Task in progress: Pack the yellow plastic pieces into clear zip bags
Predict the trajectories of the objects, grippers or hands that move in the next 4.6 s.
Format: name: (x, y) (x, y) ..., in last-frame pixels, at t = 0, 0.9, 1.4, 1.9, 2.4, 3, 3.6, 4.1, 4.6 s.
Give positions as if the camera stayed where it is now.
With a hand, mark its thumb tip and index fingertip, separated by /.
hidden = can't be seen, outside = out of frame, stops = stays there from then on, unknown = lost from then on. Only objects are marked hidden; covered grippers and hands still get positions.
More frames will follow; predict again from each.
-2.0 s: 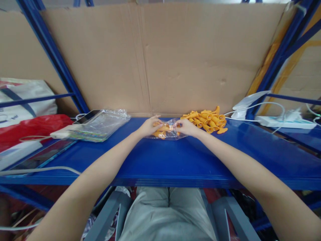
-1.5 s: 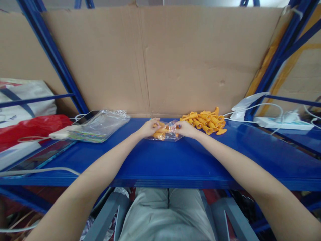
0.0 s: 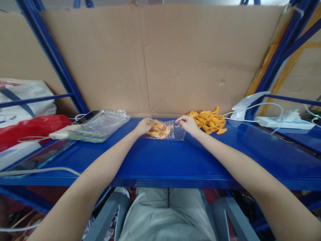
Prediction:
clear zip bag with colorful header: (164, 131) (156, 127) (156, 127) (156, 127) (148, 126) (147, 126) (148, 126) (156, 128) (160, 129)
yellow plastic piece: hidden hidden hidden (178, 124) (173, 128) (175, 129) (178, 128) (171, 129) (170, 127)
left hand: (151, 123)/(153, 122) (143, 122)/(145, 121) (144, 122)/(145, 121) (144, 122)/(144, 121) (138, 121)/(139, 121) (135, 121)/(135, 121) (137, 121)/(138, 121) (142, 122)/(144, 122) (149, 121)/(150, 124)
right hand: (179, 122)/(174, 122) (182, 126)/(182, 121) (182, 126)/(179, 126) (177, 128)/(178, 131) (174, 132)/(178, 136) (174, 129)/(174, 132) (182, 130)/(181, 127) (178, 131)/(176, 131) (175, 129)/(174, 128)

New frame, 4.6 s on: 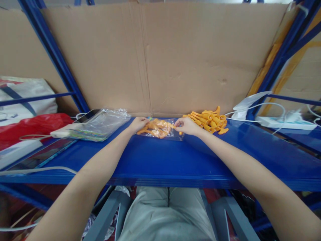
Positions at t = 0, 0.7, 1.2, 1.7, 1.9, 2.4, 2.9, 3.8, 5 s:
clear zip bag with colorful header: (160, 129) (163, 130) (164, 131) (165, 130) (165, 130) (163, 132) (163, 132) (161, 132) (164, 142)
left hand: (150, 121)/(150, 124) (159, 122)/(157, 124) (158, 122)/(157, 124) (161, 124)/(159, 125) (161, 122)/(160, 124) (160, 119)/(160, 121) (154, 121)/(153, 123) (156, 123)/(155, 123) (160, 123)/(157, 125)
right hand: (176, 129)/(174, 128) (173, 132)/(172, 133) (175, 131)/(175, 128) (171, 126)/(174, 126) (172, 127)/(174, 125) (168, 132)/(168, 128) (172, 130)/(170, 128) (180, 120)/(179, 123) (179, 121)/(180, 121)

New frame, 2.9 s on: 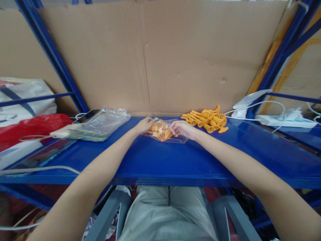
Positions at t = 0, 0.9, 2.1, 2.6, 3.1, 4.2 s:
clear zip bag with colorful header: (163, 131) (161, 131) (164, 141) (166, 140) (167, 142) (169, 139)
left hand: (154, 121)/(153, 122) (156, 123)/(155, 123) (160, 123)/(157, 124) (156, 120)/(155, 122) (155, 126)/(157, 124) (153, 122)/(158, 124)
right hand: (172, 129)/(170, 127) (180, 120)/(179, 122) (179, 121)/(179, 120) (179, 122)/(182, 121) (181, 125)/(181, 124) (185, 118)/(186, 122)

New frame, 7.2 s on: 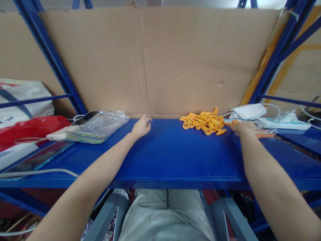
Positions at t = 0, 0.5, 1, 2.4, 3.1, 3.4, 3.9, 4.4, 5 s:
clear zip bag with colorful header: hidden hidden (101, 127) (101, 127) (101, 127) (111, 117) (157, 115) (160, 126) (157, 128)
yellow plastic piece: hidden hidden hidden hidden hidden hidden (204, 117) (204, 109) (187, 124)
left hand: (149, 123)/(153, 122) (147, 123)/(150, 121) (133, 127)/(127, 125) (130, 126)/(124, 124) (130, 125)/(128, 122) (131, 118)/(129, 112) (157, 129)/(166, 128) (156, 131)/(162, 136) (152, 132)/(154, 136)

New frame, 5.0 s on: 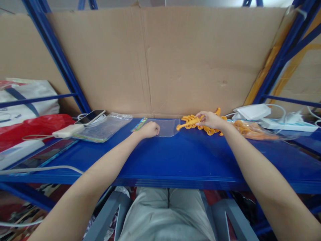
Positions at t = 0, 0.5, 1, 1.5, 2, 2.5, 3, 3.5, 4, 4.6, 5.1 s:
clear zip bag with colorful header: (159, 127) (157, 127) (157, 126) (157, 125) (158, 126) (162, 127) (169, 131) (167, 132) (163, 129) stops
yellow plastic piece: (189, 124) (180, 127) (176, 129) (175, 125) (176, 127) (167, 129) (165, 129) (162, 132) (155, 130) stops
left hand: (154, 131)/(156, 136) (153, 132)/(156, 136) (168, 129)/(161, 133) (165, 130)/(164, 132) (170, 131)/(169, 134) (141, 122)/(136, 119) (154, 127)/(156, 123) (157, 124)/(156, 127) (149, 124)/(149, 126) (150, 123)/(149, 118) (151, 125)/(151, 122)
right hand: (196, 124)/(195, 119) (188, 128)/(187, 123) (184, 129)/(183, 124) (179, 127)/(180, 122) (171, 131)/(173, 131) (173, 133)/(171, 130) (175, 134)/(173, 130) (172, 135)/(170, 130) (186, 123)/(183, 124) (183, 125)/(187, 123) (186, 127)/(189, 122)

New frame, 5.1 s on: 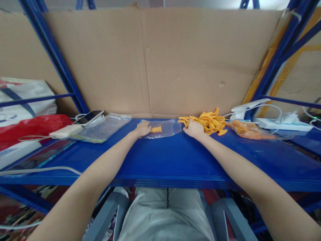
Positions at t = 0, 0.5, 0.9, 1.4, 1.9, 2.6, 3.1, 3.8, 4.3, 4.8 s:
clear zip bag with colorful header: (160, 129) (161, 129) (161, 129) (160, 129) (160, 131) (163, 134) (165, 135) (163, 131) (156, 129) (159, 131)
yellow plastic piece: (153, 130) (154, 130) (154, 130) (154, 130) (153, 133) (157, 136) (159, 138) (155, 134) (150, 133) (152, 134)
yellow plastic piece: (187, 120) (187, 117) (183, 125) (183, 126) (174, 128) (168, 131) (166, 128) (161, 126) (155, 125) (158, 126)
yellow plastic piece: hidden hidden hidden hidden hidden (185, 125) (185, 125) (183, 125) (183, 133) (182, 128)
right hand: (185, 127)/(188, 122) (193, 113)/(192, 112) (189, 121)/(187, 120) (191, 126)/(191, 129) (177, 129)/(179, 134) (172, 133)/(171, 133) (172, 131)/(169, 128) (185, 125)/(183, 126) (186, 130)/(179, 130) (186, 129)/(186, 131)

